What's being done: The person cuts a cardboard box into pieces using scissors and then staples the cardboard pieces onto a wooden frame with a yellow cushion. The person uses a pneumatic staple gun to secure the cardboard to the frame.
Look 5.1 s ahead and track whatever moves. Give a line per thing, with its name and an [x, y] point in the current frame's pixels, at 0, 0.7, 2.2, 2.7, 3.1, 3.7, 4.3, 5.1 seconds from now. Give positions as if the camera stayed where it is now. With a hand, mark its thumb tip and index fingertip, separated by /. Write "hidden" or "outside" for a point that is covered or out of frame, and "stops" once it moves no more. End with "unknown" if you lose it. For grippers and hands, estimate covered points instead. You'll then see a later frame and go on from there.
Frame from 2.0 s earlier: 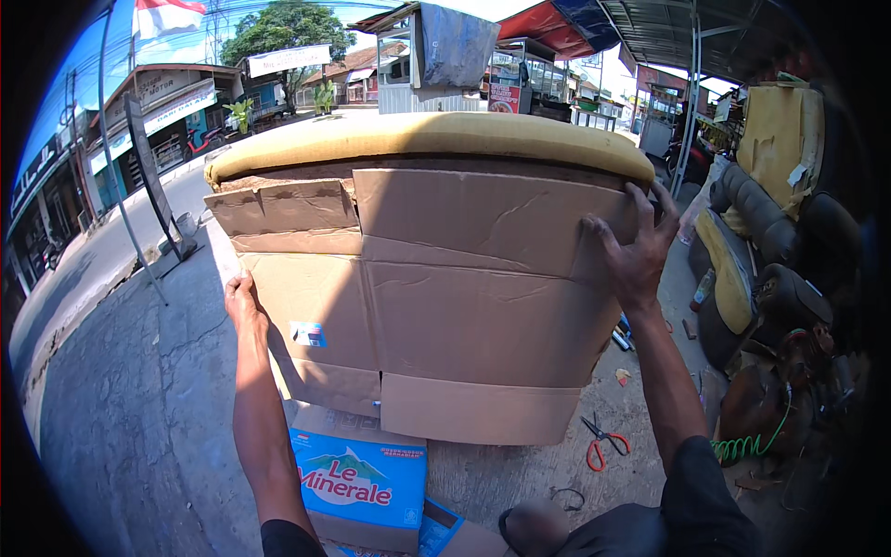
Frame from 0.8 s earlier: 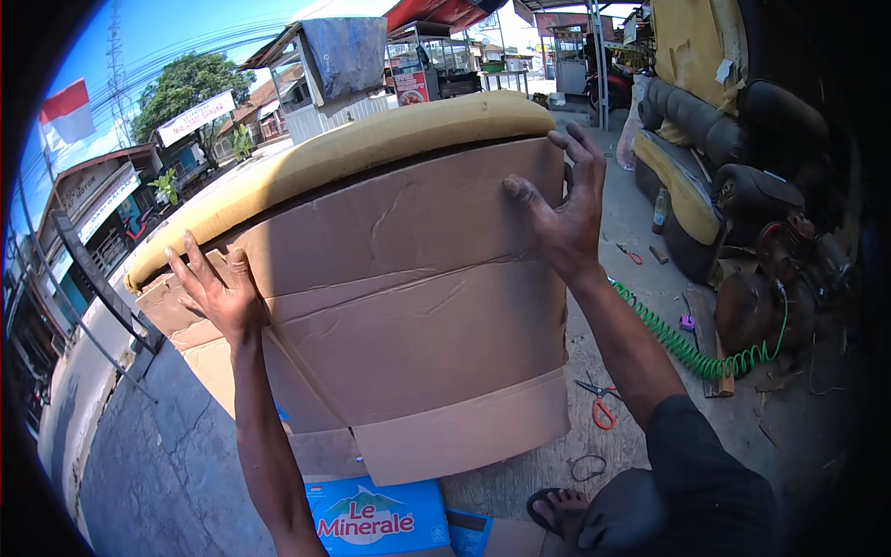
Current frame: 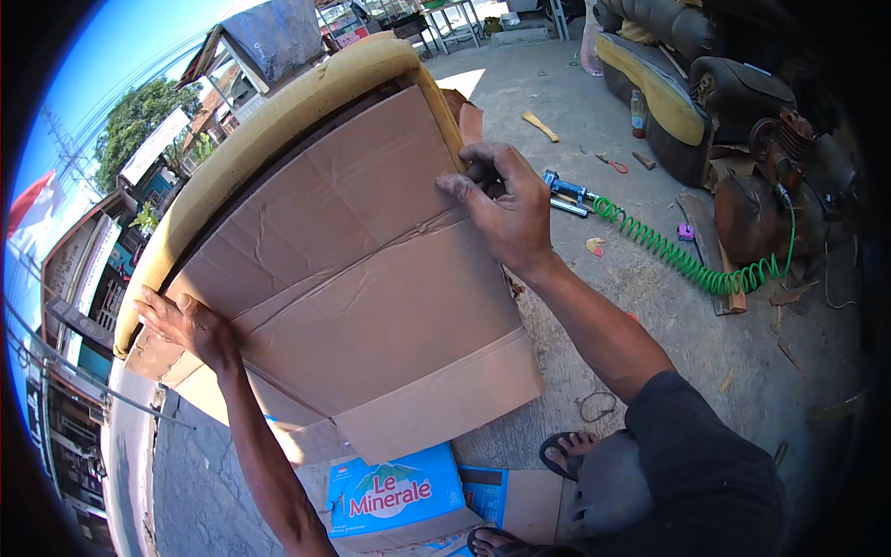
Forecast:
large brown cardboard sheet: [341, 285] [341, 280] [336, 287] [411, 253] [418, 269] [428, 292] [350, 263] [287, 317]
blue pneumatic staple gun: [567, 192] [567, 192] [567, 192] [567, 192] [567, 192] [551, 215] [578, 216] [374, 151]
green coiled air hose: [675, 258] [675, 258] [675, 258] [675, 258] [675, 258] [675, 258] [660, 312] [652, 295]
left hand: [182, 294]/[143, 284] [297, 225]/[258, 188] [376, 237]/[322, 206] [364, 231]/[276, 198] unknown
right hand: [447, 180]/[468, 156] [438, 185]/[459, 157] [424, 140]/[445, 146] [521, 192]/[525, 186] [575, 222]/[565, 197] [573, 218]/[571, 207] [579, 245]/[577, 243] [477, 211]/[477, 145]

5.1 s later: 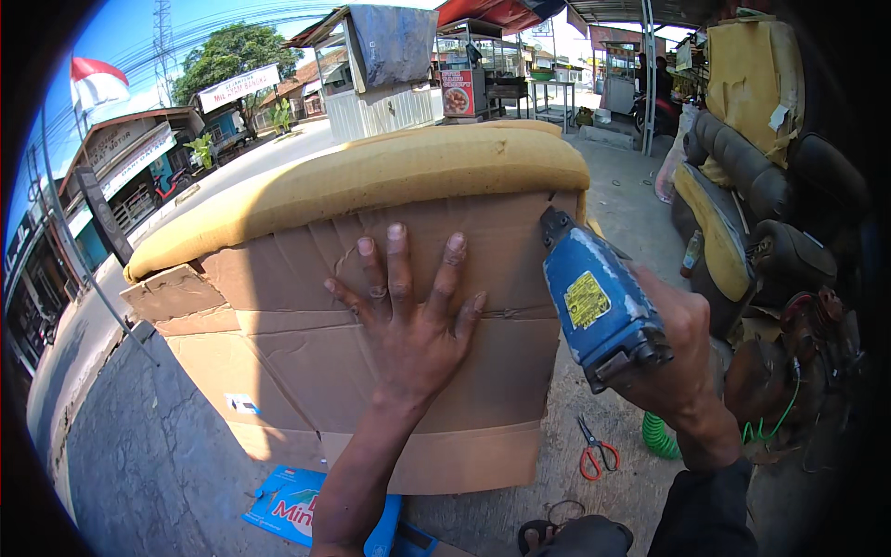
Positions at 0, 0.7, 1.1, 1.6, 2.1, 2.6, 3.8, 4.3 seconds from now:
large brown cardboard sheet: [341, 348] [301, 354] [271, 370] [249, 378] [258, 368] [247, 365] [256, 362] [267, 353]
blue pneumatic staple gun: [601, 299] [421, 336] [237, 330] [214, 309] [173, 320] [157, 318] [173, 360] [168, 365]
green coiled air hose: [665, 439] [596, 445] [481, 497] [437, 468] [364, 496] [330, 476] [321, 503] outside
left hand: [474, 299]/[456, 243] [405, 318]/[407, 271] [271, 303]/[247, 262] [240, 300]/[214, 271] [176, 279]/[165, 288] [178, 282]/[168, 286] [189, 300]/[177, 304] [186, 302]/[176, 305]
right hand: [583, 339]/[609, 283] [488, 347]/[509, 302] [339, 345]/[337, 309] [284, 315]/[289, 293] [233, 323]/[236, 300] [212, 321]/[201, 293] [247, 369]/[235, 332] [254, 372]/[238, 340]

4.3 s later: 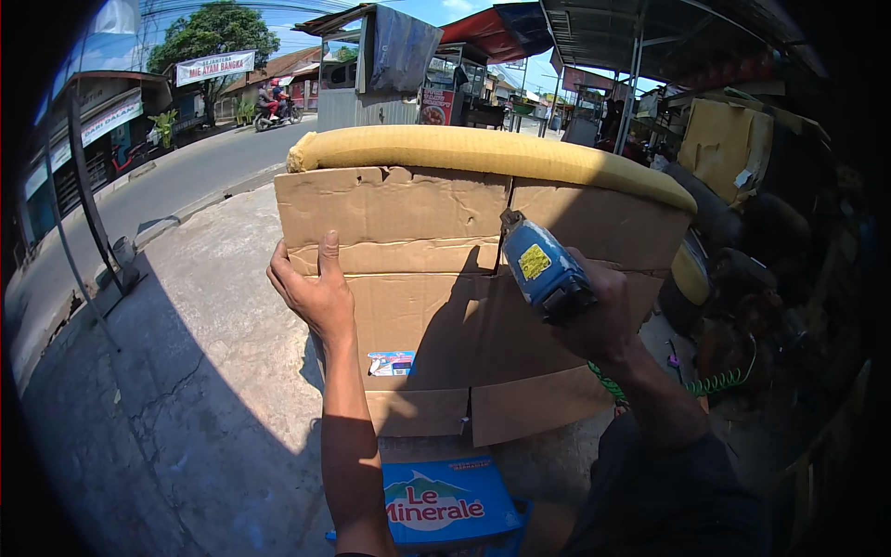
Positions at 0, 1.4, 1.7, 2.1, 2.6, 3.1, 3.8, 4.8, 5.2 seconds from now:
large brown cardboard sheet: [466, 299] [485, 291] [484, 284] [479, 283] [482, 288] [597, 280] [576, 340] [472, 311] [463, 316]
blue pneumatic staple gun: [543, 267] [625, 268] [656, 267] [674, 257] [665, 319] [660, 464] stops
large orange-handled scissors: [622, 415] [622, 415] [622, 415] [622, 415] [622, 415] [622, 415] [616, 419] [612, 408] [686, 345]
green coiled air hose: [703, 386] [641, 381] [646, 380] [650, 382] [658, 397] [695, 450] stops
left hand: [332, 234]/[287, 240] [317, 239]/[274, 245] [308, 239]/[268, 245] [300, 239]/[261, 246] [304, 238]/[254, 239] [565, 283]/[570, 244] [569, 368]/[584, 341] [549, 410]/[568, 387] [347, 354]/[304, 334]
right hand: [535, 298]/[546, 262] [618, 290]/[627, 275] [644, 285]/[649, 280] [659, 270]/[659, 261] [654, 336]/[657, 329] [655, 472]/[665, 461] [606, 394]/[606, 389] [609, 417]/[612, 414] [674, 343]/[682, 337]

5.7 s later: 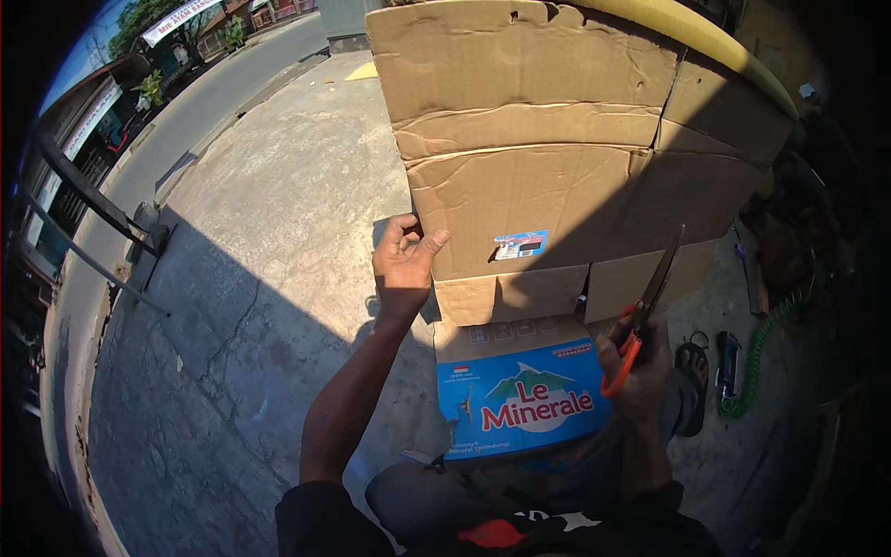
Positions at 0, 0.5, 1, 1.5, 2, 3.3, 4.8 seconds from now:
large brown cardboard sheet: [592, 174] [595, 187] [586, 178] [591, 181] [588, 184] [584, 198] [588, 187]
large orange-handled scissors: [643, 317] [501, 377] [459, 382] [468, 396] [470, 392] [477, 405] [490, 427]
left hand: [442, 234]/[427, 224] [452, 270]/[444, 273] [442, 277]/[437, 276] [447, 284]/[440, 284] [449, 303]/[446, 309] [458, 342]/[461, 343] [446, 305]/[451, 308]
right hand: [608, 342]/[629, 322] [473, 398]/[493, 399] [446, 396]/[463, 397] [459, 405]/[473, 412] [456, 397]/[471, 408] [464, 413]/[477, 419] [474, 437]/[476, 434]

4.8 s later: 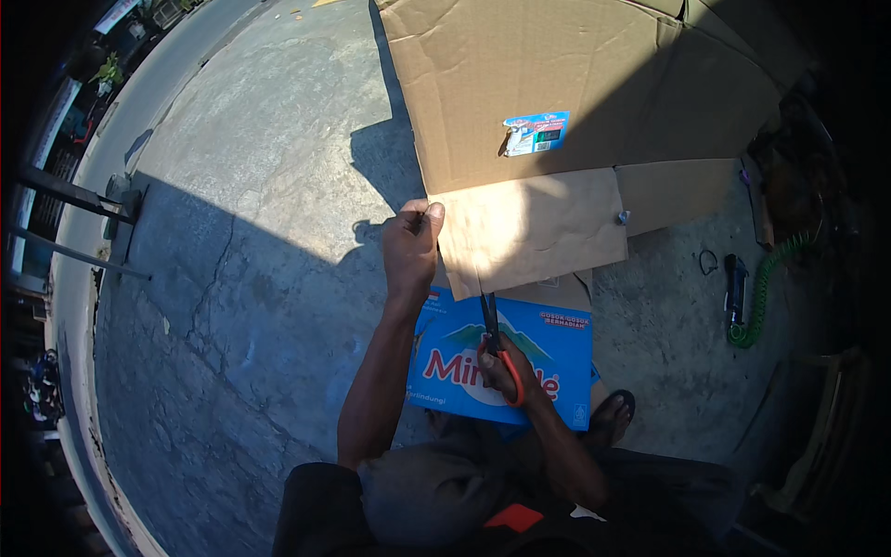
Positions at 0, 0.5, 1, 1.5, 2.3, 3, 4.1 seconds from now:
large brown cardboard sheet: [599, 70] [603, 71] [606, 73] [611, 81] [617, 88] [627, 87] [630, 74]
large orange-handled scissors: [496, 345] [511, 338] [499, 287] [494, 312] [487, 294] [488, 269] [495, 213]
narrow cardboard strip: hidden hidden [459, 268] [468, 296] [469, 313] [465, 316] [468, 284]
left hand: [439, 203]/[445, 208] [436, 188]/[442, 197] [435, 202]/[436, 220] [444, 231]/[446, 233] [453, 260]/[459, 265] [455, 271]/[461, 279] [463, 283]/[470, 282]
right hand: [480, 358]/[482, 355] [489, 345]/[500, 346] [489, 293]/[488, 304] [481, 325]/[479, 319] [463, 314]/[470, 295] [466, 296]/[478, 292] [469, 233]/[481, 241]

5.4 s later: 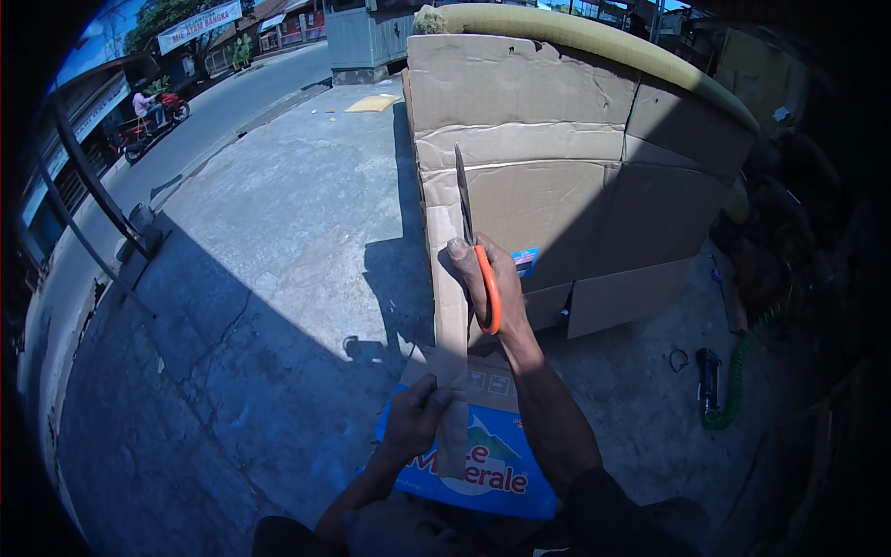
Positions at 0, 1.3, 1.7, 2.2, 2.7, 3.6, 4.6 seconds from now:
large brown cardboard sheet: [585, 195] [583, 189] [584, 188] [588, 191] [557, 197] [542, 177] [546, 186]
blue pneumatic staple gun: [707, 379] [707, 379] [707, 379] [707, 379] [707, 379] [715, 369] [714, 190]
large orange-handled scissors: [475, 248] [471, 204] [470, 178] [471, 142] [592, 377] [637, 445] [637, 445]
narrow cardboard strip: [450, 341] [441, 303] [442, 302] [426, 273] [301, 319] [475, 350] hidden
green coiled air hose: [738, 369] [738, 369] [738, 369] [738, 369] [738, 369] [738, 369] [758, 283]
left hand: [447, 390]/[449, 395] [435, 402]/[431, 411] [430, 410]/[437, 404] [412, 411]/[420, 406] [359, 318]/[329, 290] [450, 214]/[454, 171] [454, 214]/[459, 179]
right hand: [443, 246]/[468, 277] [445, 199]/[459, 233] [443, 170]/[452, 209] [436, 137]/[452, 184] [584, 380]/[591, 367] [689, 397]/[703, 382] [667, 219]/[664, 222]

